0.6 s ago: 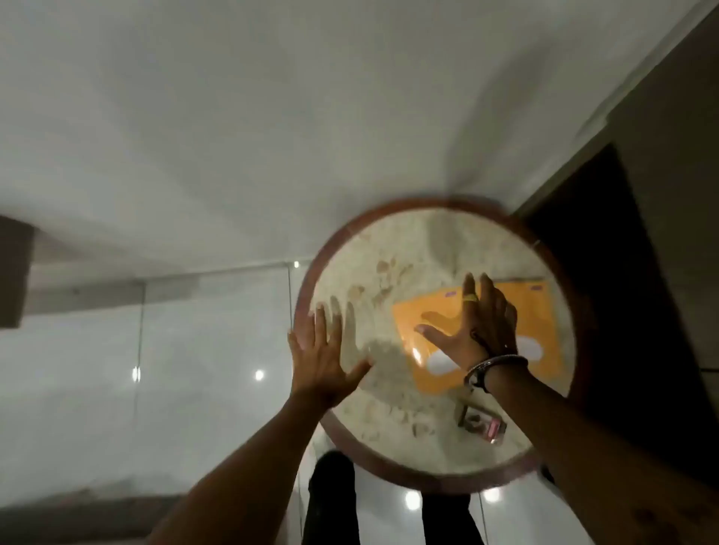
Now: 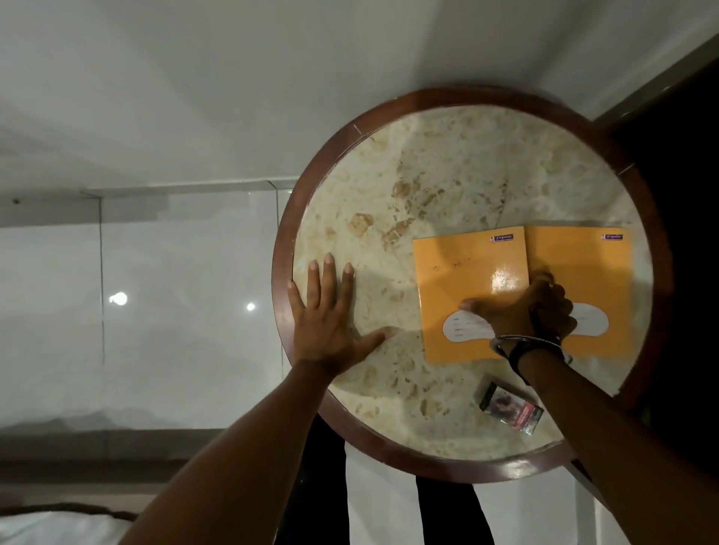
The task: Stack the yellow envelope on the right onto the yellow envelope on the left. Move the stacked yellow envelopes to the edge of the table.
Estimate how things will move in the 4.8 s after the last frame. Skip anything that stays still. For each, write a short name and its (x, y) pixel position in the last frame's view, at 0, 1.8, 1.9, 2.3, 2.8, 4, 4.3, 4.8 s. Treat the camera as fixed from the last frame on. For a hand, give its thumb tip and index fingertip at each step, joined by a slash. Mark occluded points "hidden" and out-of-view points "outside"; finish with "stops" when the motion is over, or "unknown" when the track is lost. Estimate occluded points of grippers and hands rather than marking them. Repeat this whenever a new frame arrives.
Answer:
yellow envelope with white label: (580, 292) hidden (593, 259) (456, 243) (434, 250) (472, 221) (474, 246) (527, 167)
yellow envelope with white label: (473, 293) (473, 293) (473, 293) (473, 293) hidden hidden (525, 218) hidden
left hand: (390, 327)/(344, 265) (389, 326)/(343, 266) (389, 325)/(342, 264) (388, 326)/(341, 265) (388, 326)/(341, 263) (448, 172)/(425, 194) (453, 235)/(426, 218) (498, 139)/(494, 152)

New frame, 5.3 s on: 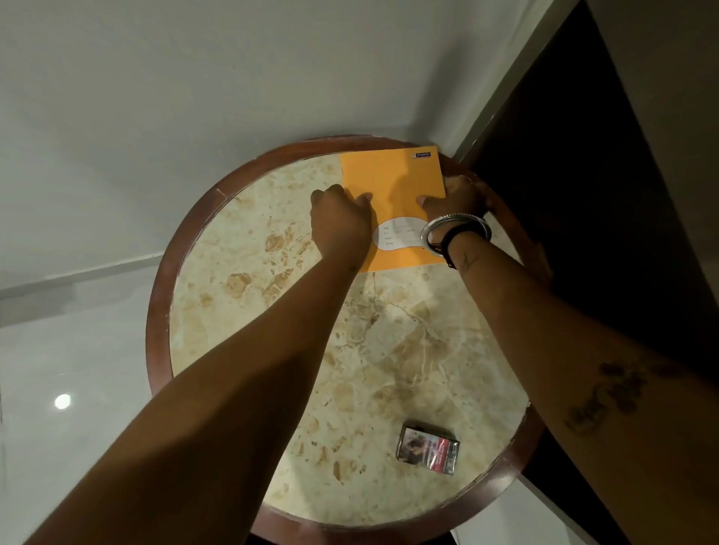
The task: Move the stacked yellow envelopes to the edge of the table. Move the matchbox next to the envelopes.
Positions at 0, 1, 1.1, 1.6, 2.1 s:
small printed matchbox: (427, 448) (348, 354) (299, 260) (296, 183) (296, 180)
left hand: (361, 185)/(345, 200) (260, 362)/(210, 319) (259, 362)/(209, 320) (266, 362)/(212, 318) (266, 363)/(213, 318)
right hand: (422, 196)/(442, 190) (305, 352)/(339, 356) (259, 268)/(294, 276) (264, 188)/(310, 184) (260, 184)/(315, 181)

